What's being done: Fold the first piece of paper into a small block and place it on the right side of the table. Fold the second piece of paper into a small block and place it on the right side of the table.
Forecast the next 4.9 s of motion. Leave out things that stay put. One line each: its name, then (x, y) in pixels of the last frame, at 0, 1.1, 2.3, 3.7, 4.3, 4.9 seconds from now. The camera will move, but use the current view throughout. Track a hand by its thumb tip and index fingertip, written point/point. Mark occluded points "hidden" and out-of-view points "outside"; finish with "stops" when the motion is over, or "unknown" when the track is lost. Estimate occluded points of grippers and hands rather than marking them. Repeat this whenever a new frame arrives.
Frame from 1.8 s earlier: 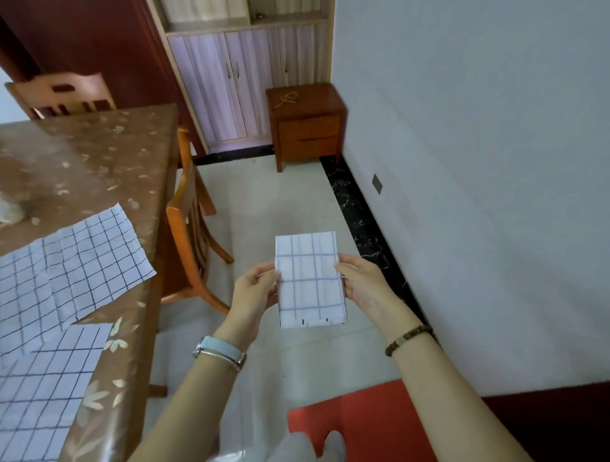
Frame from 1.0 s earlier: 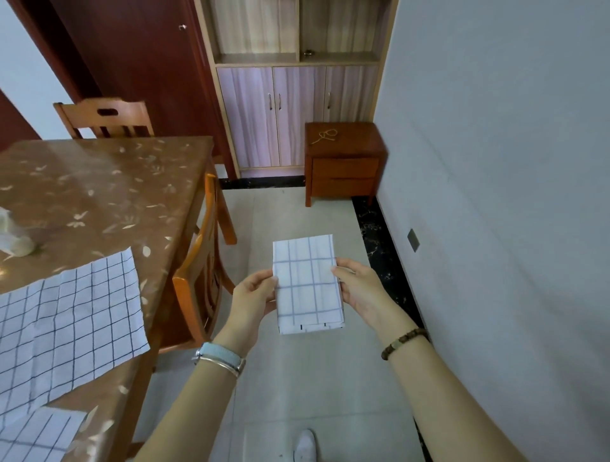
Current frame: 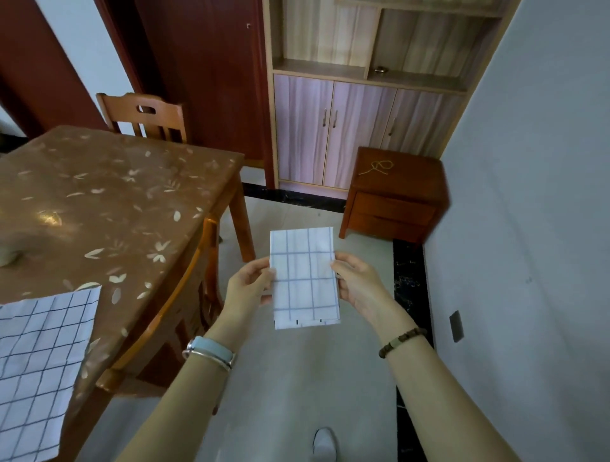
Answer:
white grid-patterned paper: (304, 277) (274, 169) (256, 126) (211, 132) (208, 153) (209, 148)
left hand: (270, 268)/(277, 260) (252, 167)/(252, 163) (241, 137)/(238, 131) (199, 144)/(195, 141) (196, 161)/(193, 161) (176, 141)/(176, 140)
right hand: (329, 262)/(325, 255) (291, 162)/(286, 160) (261, 121)/(257, 121) (213, 126)/(212, 127) (213, 149)/(211, 148) (199, 120)/(198, 124)

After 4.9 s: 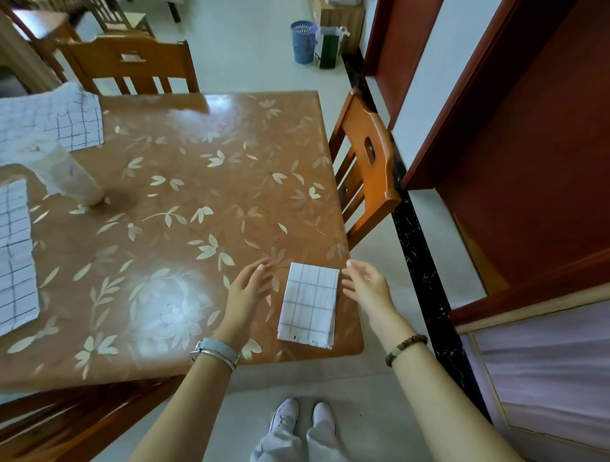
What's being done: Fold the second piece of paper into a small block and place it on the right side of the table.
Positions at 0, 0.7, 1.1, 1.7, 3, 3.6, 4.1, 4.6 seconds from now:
left hand: (261, 267)/(271, 261) (50, 346)/(79, 315) outside unknown
right hand: (349, 262)/(347, 260) (228, 247)/(211, 248) (62, 326)/(49, 327) outside outside outside outside outside

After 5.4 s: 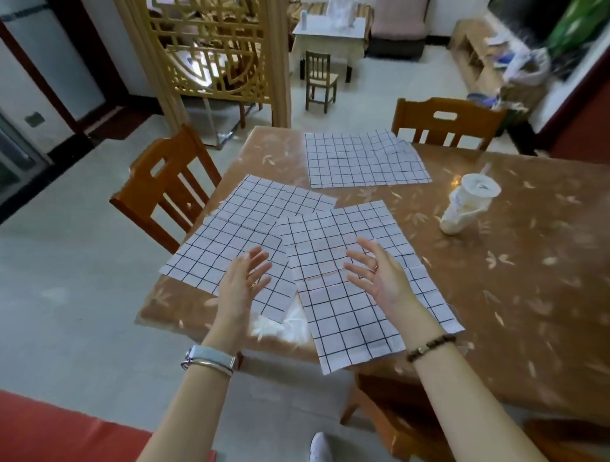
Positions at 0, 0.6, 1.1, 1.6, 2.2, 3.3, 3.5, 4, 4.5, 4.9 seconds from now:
white grid-patterned paper: (348, 281) (348, 281) (348, 281) (355, 274) (365, 264) (345, 259) (349, 265) (350, 276) stops
left hand: (246, 255)/(262, 250) (349, 267)/(355, 264) (417, 325)/(419, 313) (413, 335)/(418, 321) (391, 324)/(395, 311) (308, 308)/(304, 307) (301, 292)/(288, 305) (293, 255)/(293, 264) (300, 234)/(291, 242) (297, 235)/(295, 240)
right hand: (369, 241)/(355, 241) (450, 276)/(435, 277) (479, 321)/(471, 323) (451, 321)/(442, 321) (457, 313)/(454, 293) (418, 279)/(418, 282) (419, 275)/(418, 276) (414, 256)/(415, 258) (407, 248)/(412, 258) (405, 247)/(407, 250)

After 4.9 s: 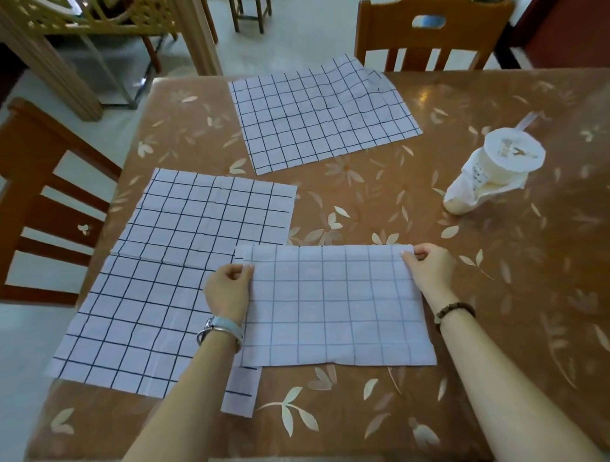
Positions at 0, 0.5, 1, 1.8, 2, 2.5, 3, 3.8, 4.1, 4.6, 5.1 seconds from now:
white grid-patterned paper: (334, 304) (334, 303) (333, 305) (328, 307) (328, 307) (328, 307) (328, 307) (329, 309) (340, 310) (363, 298) (377, 307)
left hand: (250, 264)/(248, 271) (241, 268)/(238, 274) (244, 268)/(237, 259) (325, 335)/(313, 299) (306, 336)/(291, 299) (285, 336)/(263, 299) (232, 357)/(214, 348) (249, 353)/(241, 366) (284, 347)/(280, 350) (382, 352)/(386, 336) (349, 328)/(347, 300)
right hand: (405, 252)/(408, 254) (402, 250)/(406, 252) (402, 250)/(408, 235) (347, 337)/(352, 300) (368, 336)/(378, 296) (379, 333)/(394, 295) (319, 343)/(322, 320) (316, 336)/(322, 315) (323, 318)/(324, 306) (385, 286)/(387, 309) (409, 304)/(411, 307)

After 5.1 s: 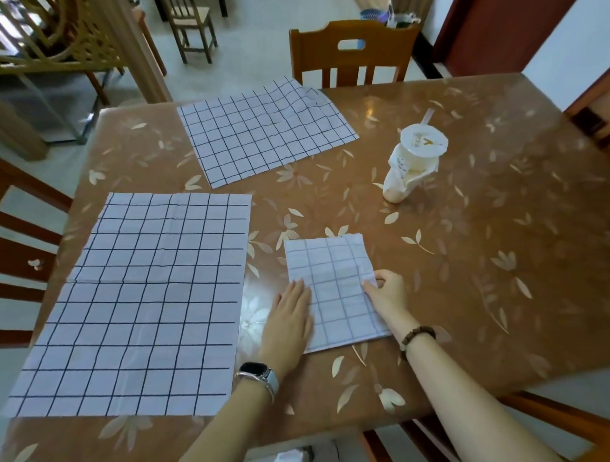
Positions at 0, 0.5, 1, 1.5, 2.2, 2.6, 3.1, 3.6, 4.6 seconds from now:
white grid-patterned paper: (335, 291) (332, 289) (332, 289) (332, 289) (332, 289) (332, 289) (332, 289) (337, 287) (328, 307)
left hand: (311, 311)/(308, 288) (312, 310)/(302, 287) (316, 282)/(299, 254) (317, 290)/(301, 263) (328, 320)/(310, 288) (298, 352)/(315, 332) (310, 365)/(318, 341) (319, 356)/(320, 326) (299, 345)/(307, 349)
right hand: (363, 283)/(365, 285) (366, 274)/(376, 257) (326, 276)/(333, 246) (332, 285)/(339, 256) (334, 306)/(340, 272) (398, 305)/(390, 290) (388, 316)/(389, 304) (381, 314)/(385, 299) (370, 339)/(363, 315)

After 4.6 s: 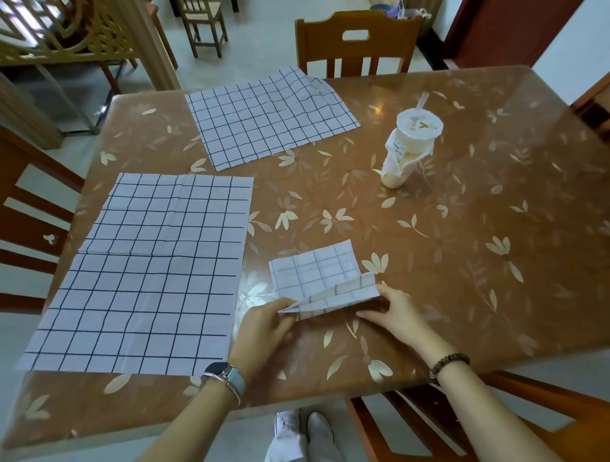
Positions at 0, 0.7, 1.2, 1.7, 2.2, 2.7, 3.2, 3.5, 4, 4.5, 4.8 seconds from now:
left hand: (292, 314)/(299, 317) (276, 279)/(277, 289) (272, 280)/(271, 288) (288, 281)/(291, 269) (316, 288)/(310, 263) (310, 286)/(293, 262) (300, 287)/(295, 261) (300, 284)/(295, 258) (297, 265)/(291, 256) (302, 257)/(292, 260) (296, 261)/(287, 268)
right hand: (361, 313)/(355, 290) (355, 273)/(358, 279) (351, 262)/(356, 268) (350, 259)/(356, 253) (321, 279)/(316, 254) (328, 276)/(334, 245) (320, 286)/(323, 256) (329, 277)/(330, 251) (344, 300)/(341, 299) (331, 299)/(332, 297) (333, 284)/(334, 286)

